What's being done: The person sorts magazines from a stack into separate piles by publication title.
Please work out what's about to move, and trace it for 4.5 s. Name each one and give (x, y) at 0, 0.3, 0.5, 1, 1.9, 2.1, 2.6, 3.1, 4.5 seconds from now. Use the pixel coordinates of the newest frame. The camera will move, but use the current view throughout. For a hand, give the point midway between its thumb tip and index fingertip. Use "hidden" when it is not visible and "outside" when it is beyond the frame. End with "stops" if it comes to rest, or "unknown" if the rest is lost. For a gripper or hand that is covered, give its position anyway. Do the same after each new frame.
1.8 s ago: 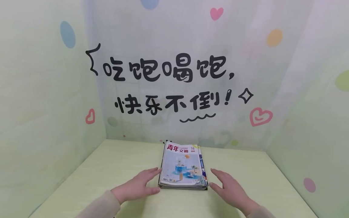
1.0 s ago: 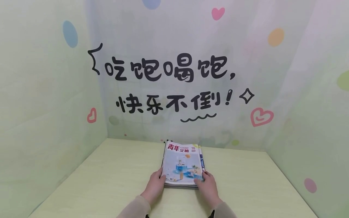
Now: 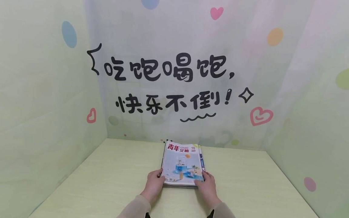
white magazine with popsicle cover: (183, 163) (182, 165) (182, 167) (183, 170) (182, 172) (180, 168) (162, 161) (145, 158) (139, 162)
left hand: (157, 171) (157, 174) (157, 177) (157, 181) (156, 183) (153, 182) (136, 174) (118, 171) (121, 166)
right hand: (194, 175) (195, 178) (195, 180) (199, 184) (196, 188) (193, 186) (174, 176) (154, 171) (155, 171)

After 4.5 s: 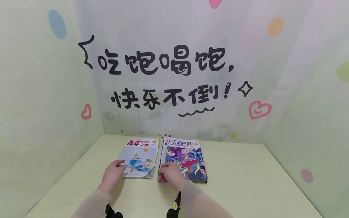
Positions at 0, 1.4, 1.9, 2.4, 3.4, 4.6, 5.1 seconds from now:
purple illustrated magazine: (183, 159) (183, 159) (183, 160) (183, 162) (183, 168) (179, 162) (157, 158)
left hand: (119, 163) (159, 170) (159, 170) (158, 174) (158, 179) (152, 176) (129, 171)
right hand: (154, 167) (199, 170) (199, 170) (199, 176) (200, 180) (194, 177) (171, 170)

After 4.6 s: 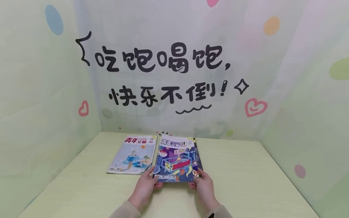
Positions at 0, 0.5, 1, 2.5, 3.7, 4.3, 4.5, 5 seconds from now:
purple illustrated magazine: (176, 159) (154, 154) (137, 153) (132, 159) stops
left hand: (149, 172) (127, 167) (109, 166) (115, 165) (153, 168) (153, 168) (154, 170) (154, 174)
right hand: (191, 173) (168, 166) (151, 163) (150, 174) (192, 168) (191, 170) (192, 171) (192, 173)

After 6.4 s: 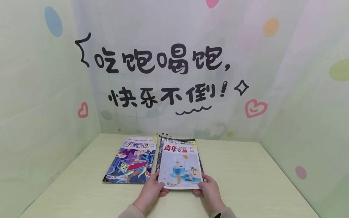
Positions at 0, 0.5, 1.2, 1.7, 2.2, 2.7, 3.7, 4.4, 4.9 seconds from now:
white magazine with popsicle cover: (180, 165) (179, 163) (159, 158) (138, 159) (131, 166) stops
left hand: (155, 177) (154, 176) (132, 170) (111, 172) (101, 177) (99, 178) (111, 168) (146, 166) (151, 167)
right hand: (195, 179) (194, 178) (173, 172) (153, 170) (141, 177) (139, 179) (151, 177) (180, 167) (194, 167)

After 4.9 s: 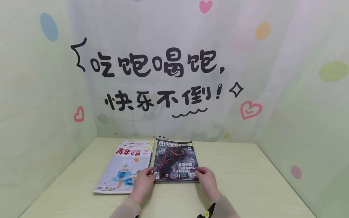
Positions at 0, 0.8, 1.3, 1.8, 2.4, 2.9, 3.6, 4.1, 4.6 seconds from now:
dark science magazine: (176, 160) (175, 161) (175, 164) (176, 166) (179, 164) (192, 159) (217, 158) (222, 161) (222, 161)
left hand: (148, 170) (148, 173) (147, 178) (147, 180) (152, 179) (166, 171) (192, 170) (204, 175) unknown
right hand: (190, 169) (191, 174) (192, 178) (192, 177) (196, 177) (209, 172) (233, 172) (239, 172) (241, 173)

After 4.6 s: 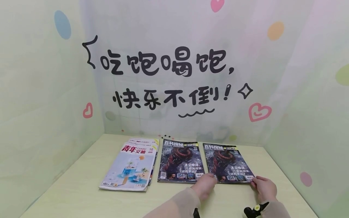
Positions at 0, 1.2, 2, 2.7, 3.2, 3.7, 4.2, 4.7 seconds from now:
right hand: (248, 177) (213, 167) (198, 174) (198, 174) (197, 174) (198, 175) (197, 177) (198, 179)

